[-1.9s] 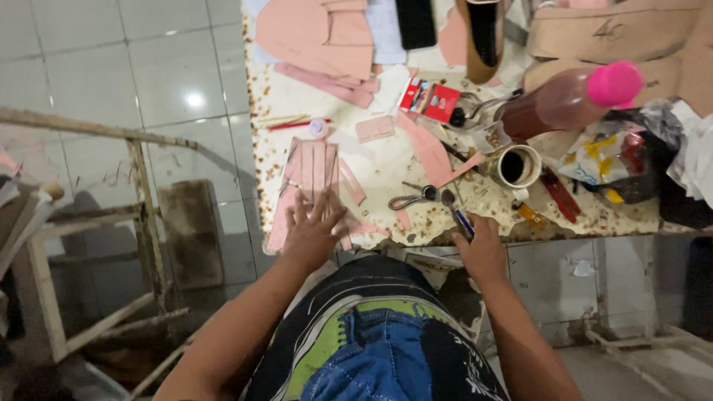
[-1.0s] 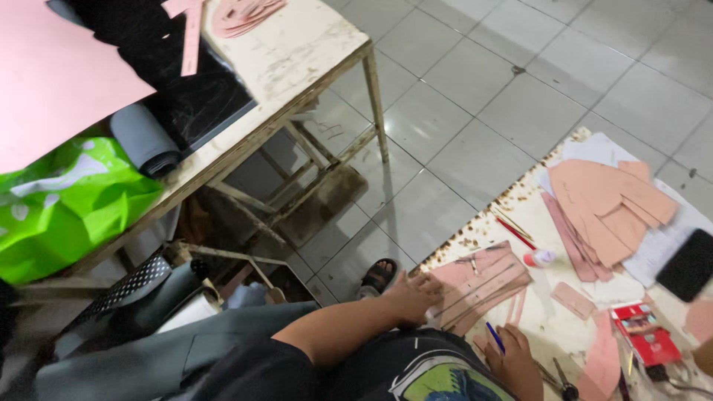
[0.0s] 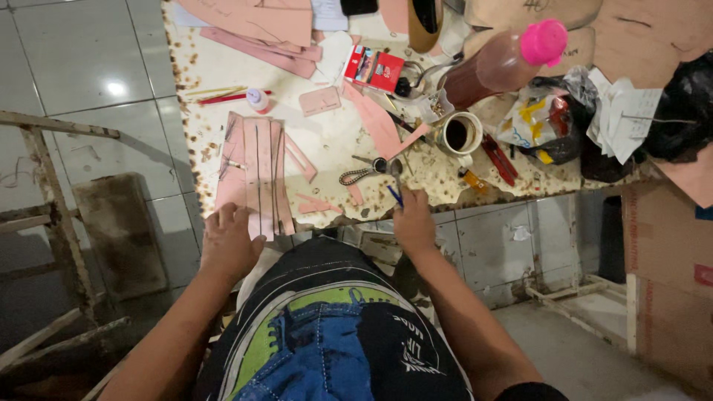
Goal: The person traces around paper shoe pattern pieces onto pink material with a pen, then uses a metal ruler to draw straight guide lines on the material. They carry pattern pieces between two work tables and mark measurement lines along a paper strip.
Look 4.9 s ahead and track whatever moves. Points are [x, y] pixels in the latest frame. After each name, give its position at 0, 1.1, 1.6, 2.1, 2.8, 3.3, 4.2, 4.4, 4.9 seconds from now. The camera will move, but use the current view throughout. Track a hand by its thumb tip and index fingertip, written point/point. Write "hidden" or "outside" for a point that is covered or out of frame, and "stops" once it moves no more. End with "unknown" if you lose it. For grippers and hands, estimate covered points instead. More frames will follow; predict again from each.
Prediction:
blue pen: [396, 196] [442, 191] [384, 191] outside outside outside [310, 14] [151, 84] outside
metal ruler: hidden hidden hidden hidden outside outside [270, 25] [118, 118] outside
tan loafer shoe: [424, 9] [424, 9] [424, 9] outside outside hidden hidden hidden hidden
left hand: [265, 238]/[252, 207] [272, 249]/[268, 205] [277, 234]/[276, 194] [274, 235]/[259, 192] [230, 254]/[200, 241] [221, 282]/[201, 280] [121, 211]/[122, 198] outside/[16, 154] outside
right hand: [394, 202]/[401, 180] [432, 194]/[443, 181] [384, 201]/[388, 182] outside outside outside [286, 22]/[287, 8] [132, 108]/[141, 103] outside

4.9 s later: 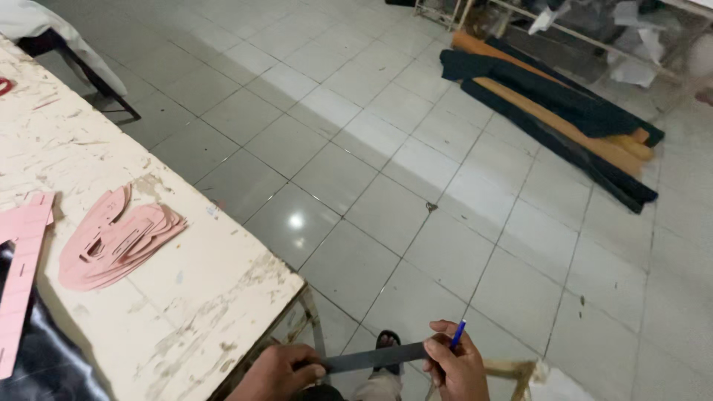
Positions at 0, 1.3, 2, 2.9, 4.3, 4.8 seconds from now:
blue pen: [457, 336] [317, 51] outside outside outside outside
metal ruler: [377, 358] [289, 72] [63, 14] outside outside outside
left hand: [317, 372]/[313, 373] [210, 84]/[206, 85] [62, 57]/[55, 65] outside outside outside
right hand: [433, 339]/[434, 330] [301, 67]/[303, 71] [100, 3]/[95, 9] outside outside outside

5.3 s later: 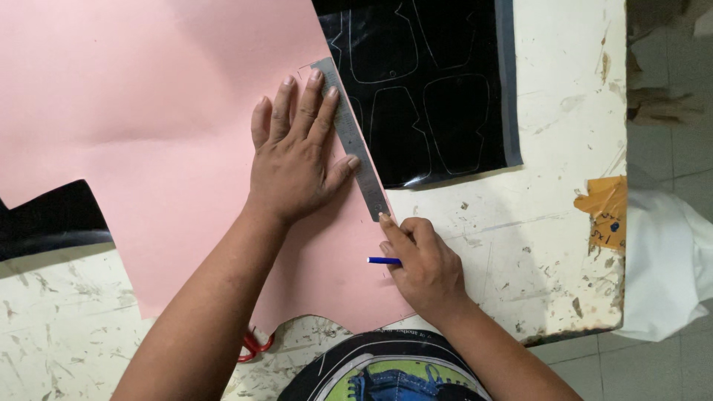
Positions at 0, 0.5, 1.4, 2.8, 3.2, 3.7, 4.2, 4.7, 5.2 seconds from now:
left hand: [357, 157]/[330, 91] [364, 160]/[332, 93] [360, 158]/[332, 89] [369, 171]/[331, 91] stops

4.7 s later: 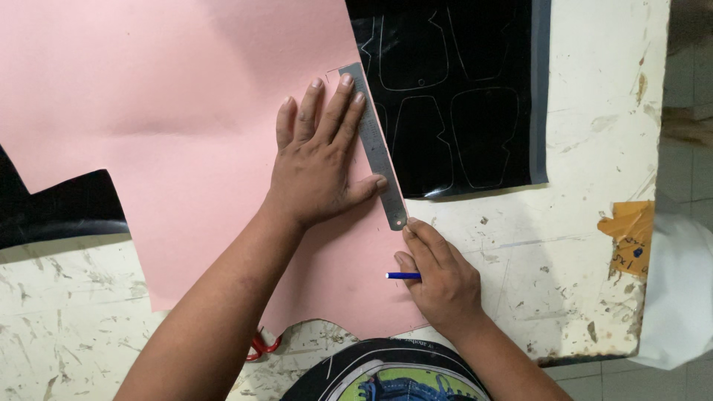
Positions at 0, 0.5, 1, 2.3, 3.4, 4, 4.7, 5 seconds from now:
blue pen: [404, 275] [404, 277] [405, 276] [411, 90] [440, 198] [454, 250] [493, 265] [489, 277]
metal ruler: [375, 147] [376, 146] [375, 146] [377, 148] [378, 148] [379, 147] [383, 192] [396, 245]
left hand: [386, 180]/[355, 97] [386, 179]/[354, 97] [387, 180]/[354, 98] [385, 187]/[362, 92] [388, 199]/[360, 94] [390, 203]/[360, 97] [395, 243]/[365, 143] [413, 291]/[380, 202]
right hand: [396, 256]/[407, 229] [397, 256]/[406, 230] [398, 256]/[406, 232] [379, 73]/[375, 51] [414, 190]/[411, 177] [431, 243]/[427, 231] [500, 273]/[498, 253] [491, 272]/[497, 251]

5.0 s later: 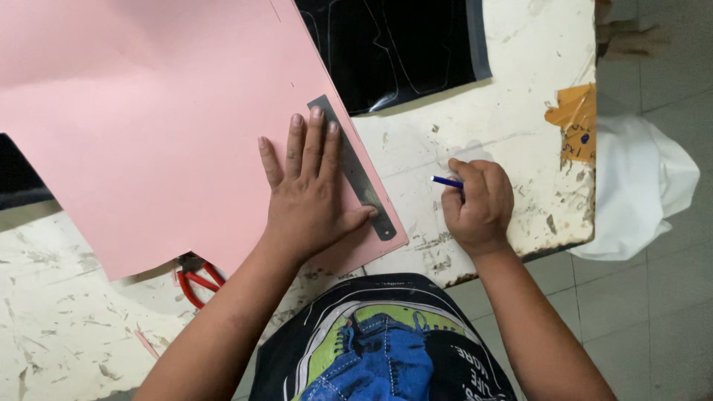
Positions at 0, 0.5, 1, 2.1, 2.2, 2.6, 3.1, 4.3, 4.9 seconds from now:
blue pen: [449, 182] [446, 184] [445, 184] [405, 247] [405, 248] [404, 247] [417, 263] [406, 271] [407, 269]
metal ruler: [353, 167] [360, 174] [367, 182] [364, 184] stops
right hand: [451, 178]/[453, 153] [451, 178]/[452, 155] [450, 180]/[450, 157] [409, 252]/[409, 223] [403, 256]/[405, 224] [401, 256]/[405, 223] [423, 263]/[418, 245] [413, 273]/[400, 252] [413, 273]/[402, 251]

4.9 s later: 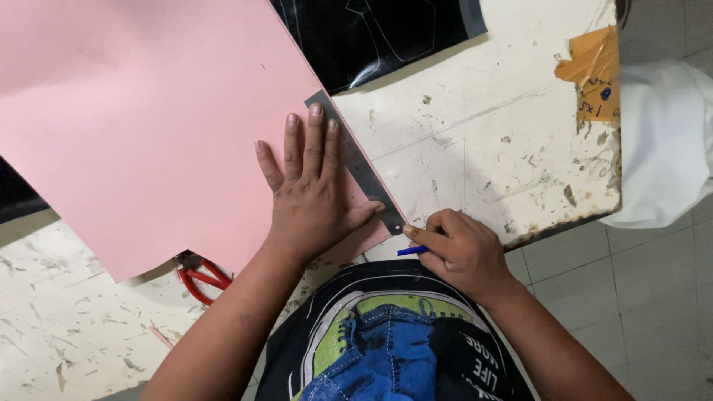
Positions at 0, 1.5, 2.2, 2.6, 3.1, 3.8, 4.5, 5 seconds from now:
blue pen: [413, 251] [417, 249] [418, 251] [414, 239] [391, 227] stops
metal ruler: [356, 163] [357, 164] [350, 152] [329, 130] stops
left hand: [385, 203]/[329, 125] [383, 204]/[330, 125] [375, 196]/[319, 110] [357, 176]/[295, 88] [359, 171]/[296, 86] stops
right hand: [421, 254]/[407, 232] [421, 248]/[410, 233] [418, 251]/[403, 227] [416, 236]/[402, 214] [398, 233]/[382, 202] stops

